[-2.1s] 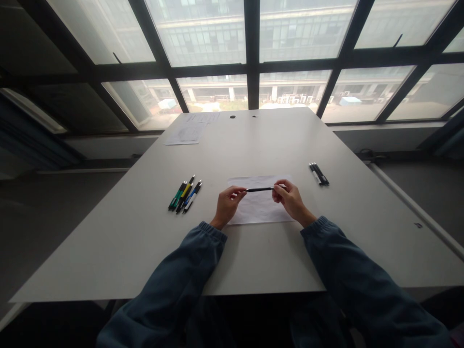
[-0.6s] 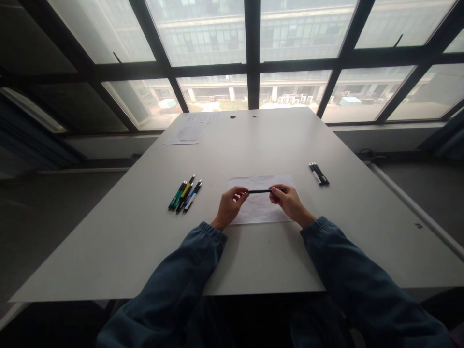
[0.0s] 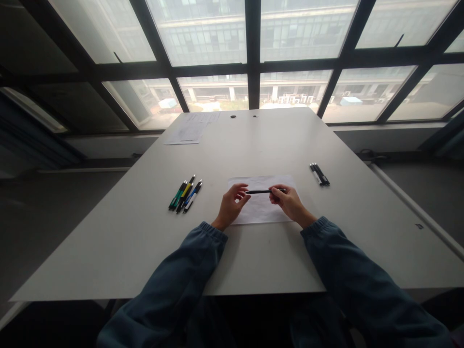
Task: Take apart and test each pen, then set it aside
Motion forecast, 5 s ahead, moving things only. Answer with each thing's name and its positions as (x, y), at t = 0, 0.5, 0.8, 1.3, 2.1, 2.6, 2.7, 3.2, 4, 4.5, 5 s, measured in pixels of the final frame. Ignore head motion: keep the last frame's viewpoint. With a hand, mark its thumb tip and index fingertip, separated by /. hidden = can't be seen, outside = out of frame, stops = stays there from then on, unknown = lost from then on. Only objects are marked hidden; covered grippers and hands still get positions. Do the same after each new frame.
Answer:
black pen: (263, 191) (264, 191) (264, 192) (263, 192) (268, 189) (280, 182) (286, 180) (272, 185) stops
thin ink refill: hidden hidden hidden hidden (251, 189) (247, 184) (247, 184) (250, 186) (253, 188) (259, 192) (264, 187)
left hand: (250, 196)/(247, 186) (251, 195)/(249, 188) (251, 196)/(250, 193) (248, 193)/(248, 199) (244, 189)/(245, 186) (236, 186)/(236, 183) (236, 186)/(236, 183) (238, 187)/(238, 184) (242, 188)/(242, 185) (246, 190)/(247, 188) (240, 186)/(240, 185)
right hand: (272, 189)/(270, 190) (273, 189)/(271, 190) (273, 189)/(271, 190) (273, 189)/(270, 190) (276, 186)/(275, 188) (288, 181)/(290, 182) (293, 179)/(295, 180) (277, 188)/(277, 186) (278, 187)/(275, 184) (267, 195)/(264, 197) (273, 192)/(271, 195)

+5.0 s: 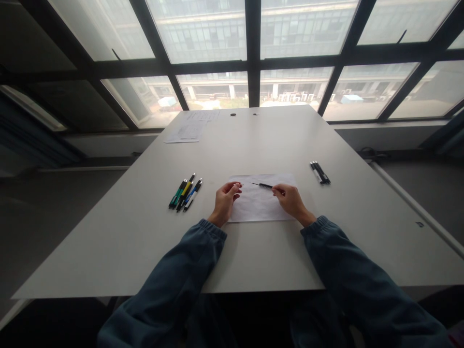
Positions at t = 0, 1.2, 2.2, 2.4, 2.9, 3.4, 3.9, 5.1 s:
small pen tip cone: (239, 186) (251, 199) stops
tiny pen spring: hidden (259, 198) (267, 200) (266, 200) (269, 210) (269, 210) (270, 214) (247, 191)
left hand: (239, 185)/(240, 184) (257, 202)/(260, 199) (250, 201)/(253, 198) (250, 199)/(253, 194) (243, 191)/(246, 189) (265, 209)/(264, 208) (270, 214)/(267, 215) (248, 193)/(249, 192)
right hand: (273, 191)/(271, 194) (261, 200)/(261, 201) (268, 200)/(267, 201) (267, 199)/(265, 199) (279, 186)/(276, 187) (273, 192)/(271, 192) (271, 195)/(268, 194) (271, 190)/(268, 192)

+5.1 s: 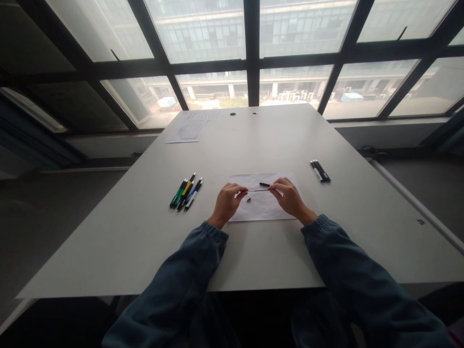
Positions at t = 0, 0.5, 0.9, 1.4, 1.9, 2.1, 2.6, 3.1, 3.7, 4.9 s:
black pen: (269, 186) (269, 186) (269, 186) (269, 186) (269, 186) (269, 186) (269, 186) (269, 186) (269, 186) (279, 183)
thin ink refill: (260, 189) (260, 191) (259, 194) (258, 194) (265, 187) (264, 190) (261, 193) (260, 194) (259, 194) (250, 184)
small pen tip cone: (249, 200) (249, 200) (249, 200) (249, 200) (249, 200) (248, 199) (249, 194) (251, 195) (250, 195) (239, 187)
right hand: (271, 189)/(268, 191) (270, 190)/(266, 193) (268, 193)/(265, 195) (267, 194)/(264, 196) (272, 189)/(270, 191) (271, 191)/(269, 193) (269, 192)/(266, 195) (267, 194)/(265, 196) (266, 193)/(264, 192) (282, 183)/(279, 183)

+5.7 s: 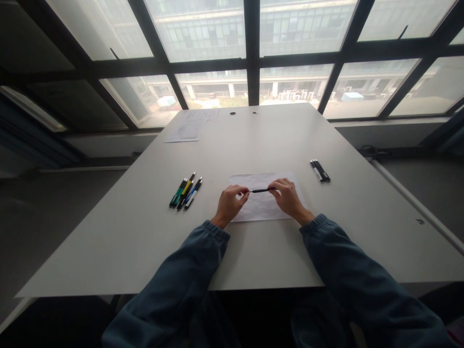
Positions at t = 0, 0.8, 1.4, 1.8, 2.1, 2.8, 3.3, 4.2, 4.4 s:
black pen: (266, 189) (265, 190) (261, 193) (262, 192) (262, 193) (262, 192) (263, 192) (260, 197) (259, 196)
small pen tip cone: (247, 192) (249, 191) (244, 185) (241, 182) (244, 186) (245, 186) (245, 188) hidden hidden
left hand: (248, 193)/(250, 194) (251, 194)/(252, 189) (246, 187)/(245, 181) (242, 186)/(240, 179) (245, 187)/(243, 182) (246, 188)/(244, 185) (248, 190)/(247, 186) (248, 190)/(251, 188) (244, 186)/(245, 184)
right hand: (271, 190)/(268, 191) (269, 191)/(267, 191) (265, 194)/(263, 196) (265, 194)/(263, 195) (265, 194)/(263, 195) (265, 194)/(264, 194) (265, 193)/(264, 195) (262, 196)/(262, 207) (262, 196)/(258, 198)

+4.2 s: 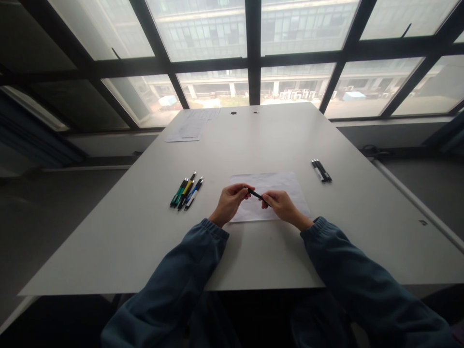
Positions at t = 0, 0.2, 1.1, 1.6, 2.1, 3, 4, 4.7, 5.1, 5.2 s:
left hand: (249, 190)/(251, 188) (245, 186)/(246, 184) (238, 180)/(239, 178) (245, 186)/(246, 182) (248, 189)/(249, 183) (246, 187)/(245, 179) (247, 188)/(247, 185) stops
right hand: (262, 196)/(263, 207) (262, 196)/(258, 198) (265, 199)/(260, 192) (267, 194)/(265, 190) (265, 196)/(264, 194) stops

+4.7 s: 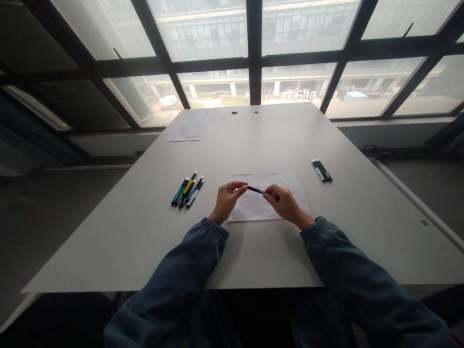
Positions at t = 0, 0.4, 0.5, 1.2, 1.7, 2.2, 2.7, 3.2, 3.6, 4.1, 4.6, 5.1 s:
black pen: (262, 192) (262, 193) (262, 193) (263, 193) (263, 193) (261, 193) (260, 184) (273, 189) (278, 189) (280, 189) (289, 186) (291, 185)
left hand: (248, 188)/(247, 184) (248, 188)/(248, 185) (248, 188)/(248, 185) (249, 188)/(248, 185) (249, 188)/(248, 186) (247, 187)/(246, 186) (244, 186)/(243, 185) (257, 198)/(256, 199) (243, 185)/(249, 191) (244, 186)/(250, 192) (251, 199)/(253, 193) (259, 213)/(264, 203)
right hand: (265, 196)/(266, 196) (263, 198)/(265, 194) (264, 197)/(265, 196) (266, 194)/(266, 199) (265, 197)/(265, 198) (264, 198)/(262, 196) (275, 185)/(272, 183) (275, 183)/(268, 189) (280, 180)/(277, 178) (283, 180)/(285, 170) (286, 177)/(294, 185) (277, 182)/(281, 184)

